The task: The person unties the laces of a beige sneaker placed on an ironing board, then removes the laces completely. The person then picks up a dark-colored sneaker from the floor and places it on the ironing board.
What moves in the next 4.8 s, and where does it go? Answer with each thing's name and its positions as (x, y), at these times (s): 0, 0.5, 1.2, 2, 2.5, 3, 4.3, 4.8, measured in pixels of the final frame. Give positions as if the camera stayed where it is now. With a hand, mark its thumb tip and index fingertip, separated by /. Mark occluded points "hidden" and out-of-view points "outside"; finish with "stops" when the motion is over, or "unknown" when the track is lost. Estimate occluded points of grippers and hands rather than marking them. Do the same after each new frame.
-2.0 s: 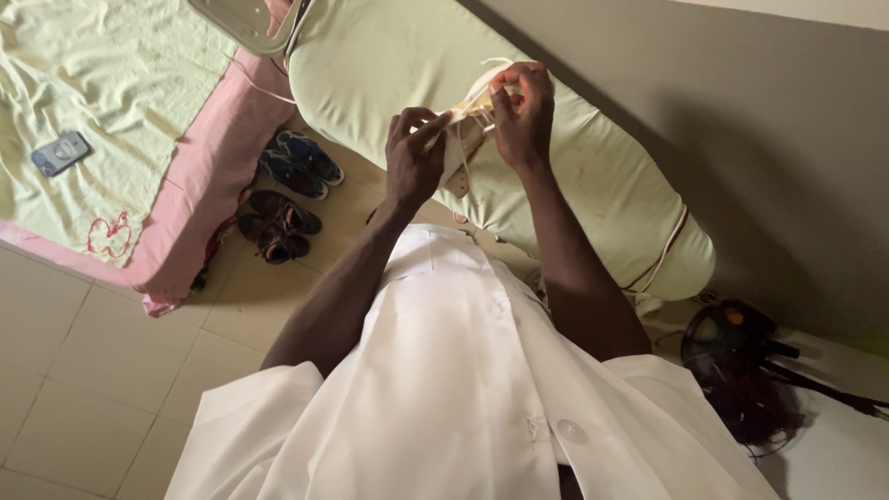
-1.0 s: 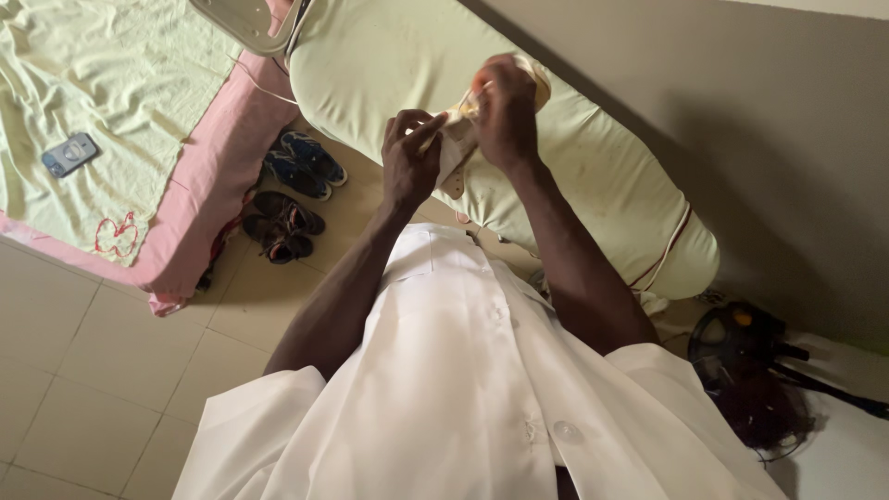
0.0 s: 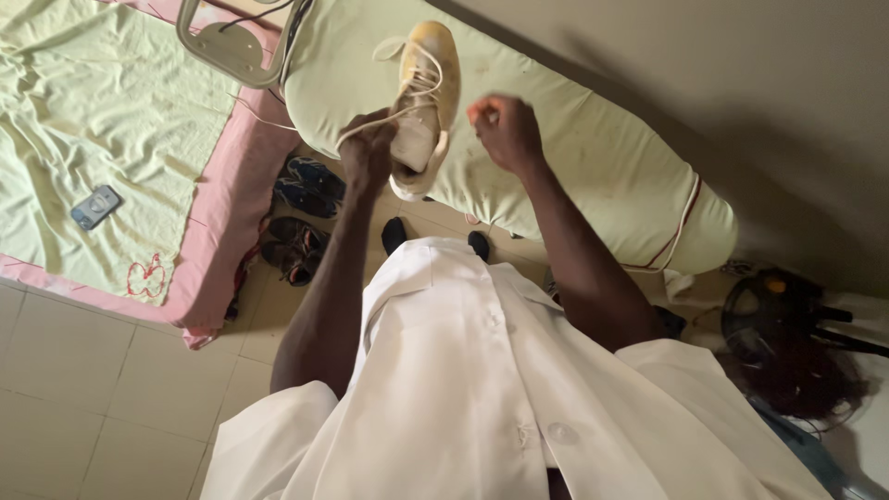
beige sneaker: (424, 108) (441, 140) (450, 142) (493, 132) (476, 120) (477, 123) stops
white shoelace: (421, 81) (457, 112) (462, 110) (460, 126) (459, 125) (463, 132) (473, 135) (479, 132)
left hand: (389, 128)/(387, 113) (429, 100)/(422, 102) (438, 162)/(433, 148) (476, 170)/(472, 167) (470, 163)/(469, 155) (471, 168)/(470, 161) stops
right hand: (469, 110)/(471, 116) (482, 164)/(478, 166) (467, 147)/(466, 145) (485, 149)/(482, 143) (482, 156)/(483, 141) (485, 150)/(488, 146) (486, 165)/(494, 164) (484, 159)/(491, 157)

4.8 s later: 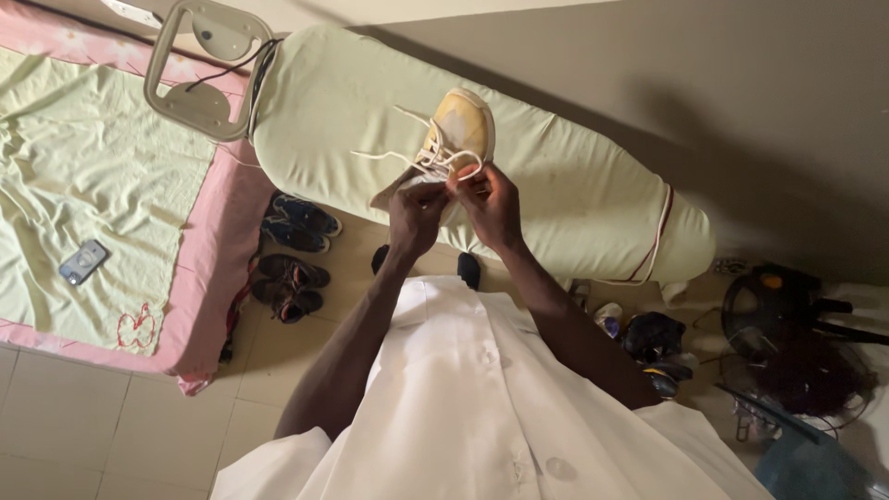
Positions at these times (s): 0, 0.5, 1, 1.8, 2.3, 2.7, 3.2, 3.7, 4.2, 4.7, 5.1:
beige sneaker: (451, 150) (464, 162) (499, 177) (584, 130) (581, 159) (559, 191) (559, 191) (562, 190) (571, 186) (593, 169) (597, 159)
white shoelace: (447, 160) (465, 173) (506, 182) (593, 133) (632, 149) (598, 185) (579, 211) (577, 217) (595, 207) (616, 204) (613, 186)
left hand: (449, 195)/(446, 188) (459, 201)/(456, 193) (481, 208)/(483, 203) (574, 168)/(570, 157) (585, 177)/(577, 165) (538, 206)/(550, 195) (520, 212)/(543, 197) (521, 212)/(544, 194) (539, 214)/(557, 189) (556, 206)/(572, 178) (555, 189)/(580, 166)
right hand: (454, 184)/(462, 182) (466, 194)/(471, 192) (489, 208)/(498, 205) (592, 165)/(597, 157) (612, 184)/(613, 185) (578, 217)/(586, 215) (558, 224)/(568, 223) (555, 228)/(563, 223) (565, 225)/(579, 218) (598, 212)/(596, 211) (592, 196)/(591, 194)

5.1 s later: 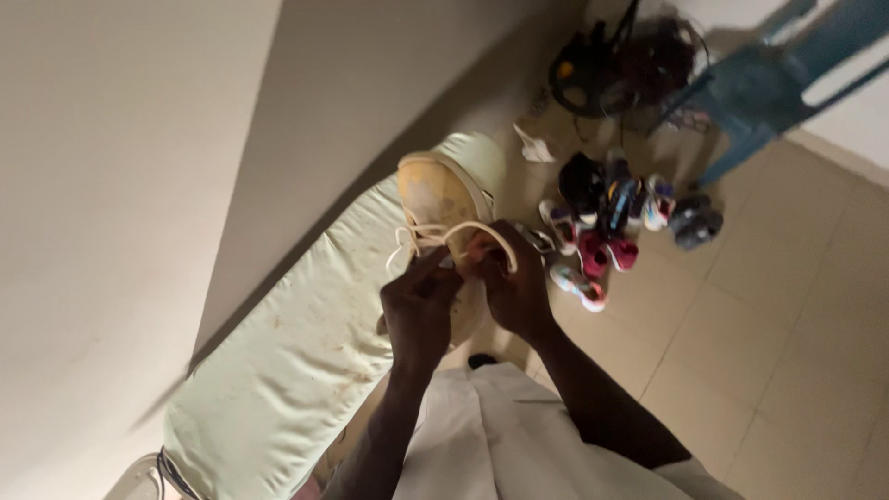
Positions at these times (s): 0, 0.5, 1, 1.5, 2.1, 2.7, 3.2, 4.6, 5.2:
beige sneaker: (444, 233) (453, 253) (447, 259) (444, 252) (436, 246) (415, 254) (346, 290) (346, 344) (354, 333)
white shoelace: (472, 229) (484, 247) (483, 252) (479, 235) (472, 234) (448, 233) (407, 263) (376, 322) (374, 314)
left hand: (457, 277)/(445, 244) (460, 293)/(450, 262) (459, 301)/(449, 272) (461, 294)/(450, 264) (457, 287)/(443, 261) (434, 280)/(417, 259) (356, 312)/(347, 291) (331, 354)/(309, 348) (331, 343)/(323, 346)
right hand: (474, 251)/(472, 247) (478, 264)/(478, 261) (476, 274)/(475, 268) (473, 266)/(475, 266) (466, 264)/(467, 260) (458, 251)/(458, 251) (470, 240)/(476, 240) (344, 323)/(339, 317) (351, 298)/(352, 297)

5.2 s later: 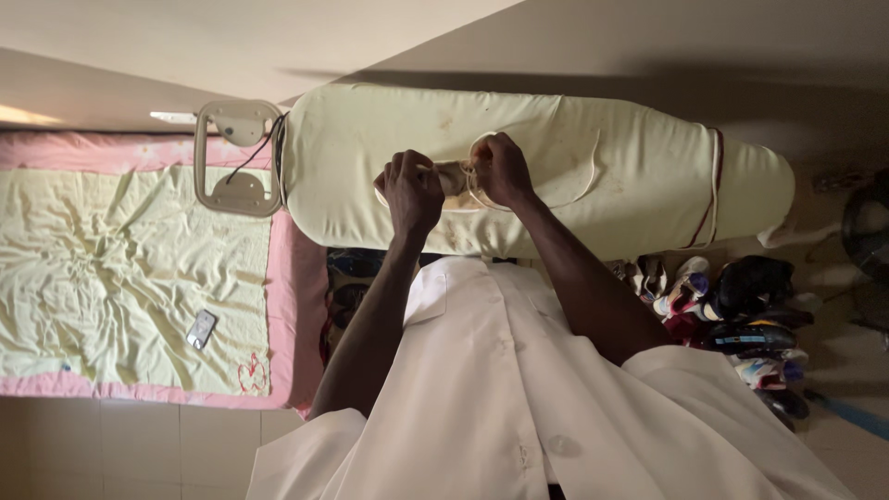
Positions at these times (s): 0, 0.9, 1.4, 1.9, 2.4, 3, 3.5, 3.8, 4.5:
beige sneaker: (453, 183) (467, 198) (471, 187) (468, 192) (486, 189) (479, 191) (480, 190) (486, 189) (489, 196)
white shoelace: (476, 187) (488, 198) (491, 175) (496, 181) (502, 174) (490, 179) (491, 179) (501, 181) (505, 183)
left hand: (435, 171)/(430, 167) (453, 172)/(465, 166) (439, 158)/(450, 156) (447, 182)/(461, 167) (467, 185)/(478, 166) stops
right hand: (477, 158)/(478, 157) (492, 169)/(496, 170) (524, 151)/(531, 140) (511, 174)/(505, 169) (523, 155)/(521, 152) (499, 183)/(506, 167) (492, 168)/(493, 165) (506, 160)/(501, 154) (515, 151)/(513, 152)

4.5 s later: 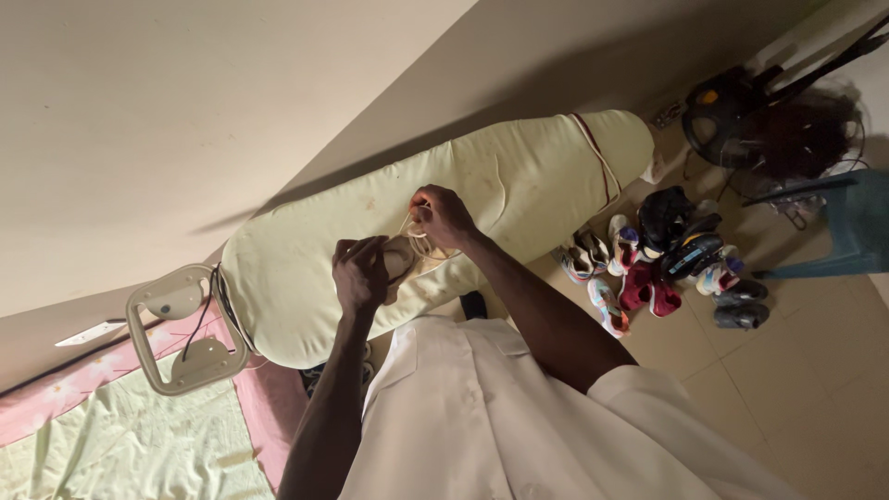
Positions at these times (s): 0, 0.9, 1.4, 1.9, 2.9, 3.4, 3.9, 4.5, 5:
beige sneaker: (408, 256) (405, 258) (406, 258) (406, 258) (410, 261) (409, 263) (408, 255) (409, 254) (393, 245)
left hand: (380, 251)/(385, 237) (378, 250)/(384, 237) (385, 254)/(389, 238) (384, 257)/(388, 241) (383, 261)/(387, 246) (381, 260)/(388, 247) (379, 256)/(384, 241) (383, 254)/(387, 239) (356, 247)/(362, 238)
right hand: (415, 208)/(414, 209) (405, 231)/(407, 227) (406, 233)/(409, 229) (409, 234)/(400, 225) (405, 229)/(407, 225) (417, 225)/(415, 223) (421, 210)/(424, 207) (414, 207)/(419, 206) (487, 164)/(496, 142)

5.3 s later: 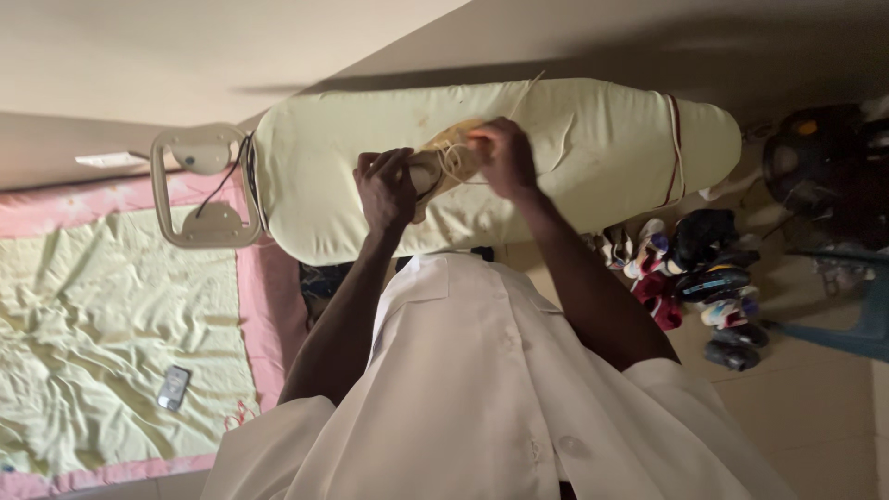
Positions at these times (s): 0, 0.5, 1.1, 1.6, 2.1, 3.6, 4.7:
beige sneaker: (438, 164) (418, 166) (454, 170) (462, 174) (459, 179) (466, 172) (402, 162)
white shoelace: (456, 157) (440, 155) (481, 171) (487, 169) (479, 170) (500, 137) (428, 128)
left hand: (406, 165)/(411, 150) (401, 172)/(404, 154) (433, 172)/(438, 153) (440, 166)/(453, 151) (434, 168)/(447, 155) (423, 148)/(429, 123) (356, 143)/(364, 117)
right hand: (473, 139)/(472, 136) (443, 141)/(445, 136) (482, 150)/(485, 147) (484, 153)/(489, 150) (470, 156)/(473, 152) (520, 84)/(518, 81) (434, 63)/(441, 58)

